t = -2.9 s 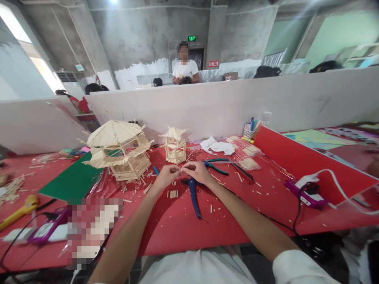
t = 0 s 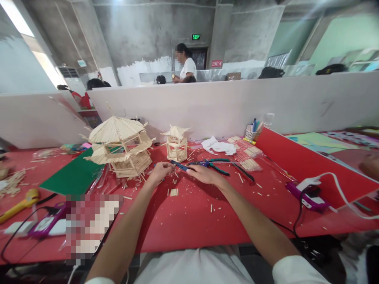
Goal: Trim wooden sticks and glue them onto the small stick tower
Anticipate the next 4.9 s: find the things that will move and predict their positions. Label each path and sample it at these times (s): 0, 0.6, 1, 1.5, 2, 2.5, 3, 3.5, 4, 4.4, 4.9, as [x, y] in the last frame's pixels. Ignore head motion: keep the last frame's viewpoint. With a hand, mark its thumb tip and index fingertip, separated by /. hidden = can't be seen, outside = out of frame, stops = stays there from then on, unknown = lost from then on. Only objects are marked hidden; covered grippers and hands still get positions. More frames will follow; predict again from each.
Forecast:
right hand: [187, 171]/[185, 173] [186, 171]/[186, 176] [186, 173]/[186, 176] [185, 174]/[188, 179] [184, 174]/[186, 176] [182, 175]/[184, 175] [182, 174]/[186, 175] [182, 174]/[184, 177] [182, 174]/[187, 178] stops

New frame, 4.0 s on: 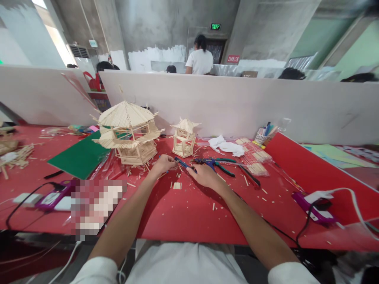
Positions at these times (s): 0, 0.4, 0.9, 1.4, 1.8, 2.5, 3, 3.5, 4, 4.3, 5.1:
blue-handled cutting pliers: [188, 166] [187, 167] [189, 164] [189, 165] [188, 167] [188, 166] [193, 165] [201, 178] stops
small wooden stick: hidden hidden [177, 157] [175, 159] hidden hidden [180, 159] [182, 165] [187, 163] [187, 163] [190, 159]
left hand: [179, 164]/[176, 166] [179, 162]/[176, 165] [181, 159]/[177, 161] [180, 163]/[177, 164] [180, 164]/[176, 165] [179, 162]/[176, 164] [183, 161]/[178, 163] [187, 167]/[182, 168] [190, 166]/[186, 168] [190, 167]/[186, 168] [189, 167]/[193, 160]
right hand: [188, 168]/[192, 173] [187, 168]/[193, 171] [190, 164]/[192, 172] [189, 165]/[193, 173] [189, 168]/[193, 174] [188, 168]/[191, 171] [193, 168]/[200, 170] [197, 174]/[198, 169] [192, 163]/[187, 163] [190, 165]/[188, 166] [191, 161]/[191, 162]

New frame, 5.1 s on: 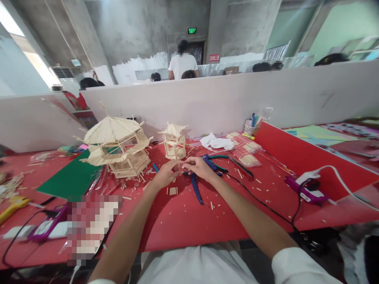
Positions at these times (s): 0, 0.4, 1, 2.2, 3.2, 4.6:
small wooden stick: [182, 163] [182, 162] [180, 163] [182, 162] [183, 163] [176, 176]
left hand: [182, 172]/[185, 164] [181, 170]/[184, 164] [181, 172]/[182, 168] [180, 172]/[184, 166] [181, 172]/[184, 168] [169, 181]/[177, 181]

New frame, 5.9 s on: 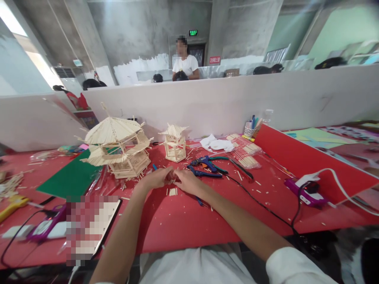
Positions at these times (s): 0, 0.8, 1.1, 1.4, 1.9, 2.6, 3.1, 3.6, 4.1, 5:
right hand: [175, 183]/[174, 178] [177, 182]/[172, 178] [177, 182]/[173, 178] [177, 182]/[173, 179] [177, 182]/[173, 180] [175, 184]/[172, 181] [174, 184]/[172, 181] [180, 174]/[178, 173] [183, 171]/[180, 172] [178, 181]/[175, 184]

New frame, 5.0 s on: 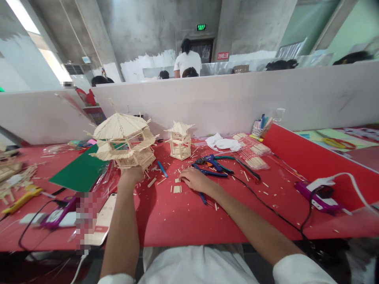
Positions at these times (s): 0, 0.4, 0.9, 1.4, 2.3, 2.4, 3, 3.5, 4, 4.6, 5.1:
small wooden stick: hidden hidden hidden hidden [181, 168] [183, 166] [188, 161] [186, 160] stops
right hand: [183, 179]/[179, 181] [184, 175]/[183, 176] [187, 173]/[181, 173] [187, 171]/[183, 171] [184, 168]/[184, 168] [185, 167]/[185, 167] [188, 162]/[187, 160] stops

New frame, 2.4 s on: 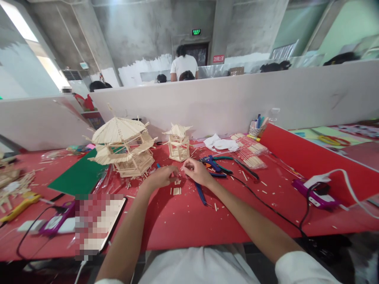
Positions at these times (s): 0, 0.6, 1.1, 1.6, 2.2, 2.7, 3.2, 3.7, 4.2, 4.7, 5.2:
left hand: [177, 179]/[178, 177] [175, 176]/[178, 171] [182, 168]/[183, 164] [184, 169]/[185, 164] [181, 166]/[184, 165] [183, 167]/[185, 166] stops
right hand: [184, 168]/[185, 169] [187, 163]/[187, 162] stops

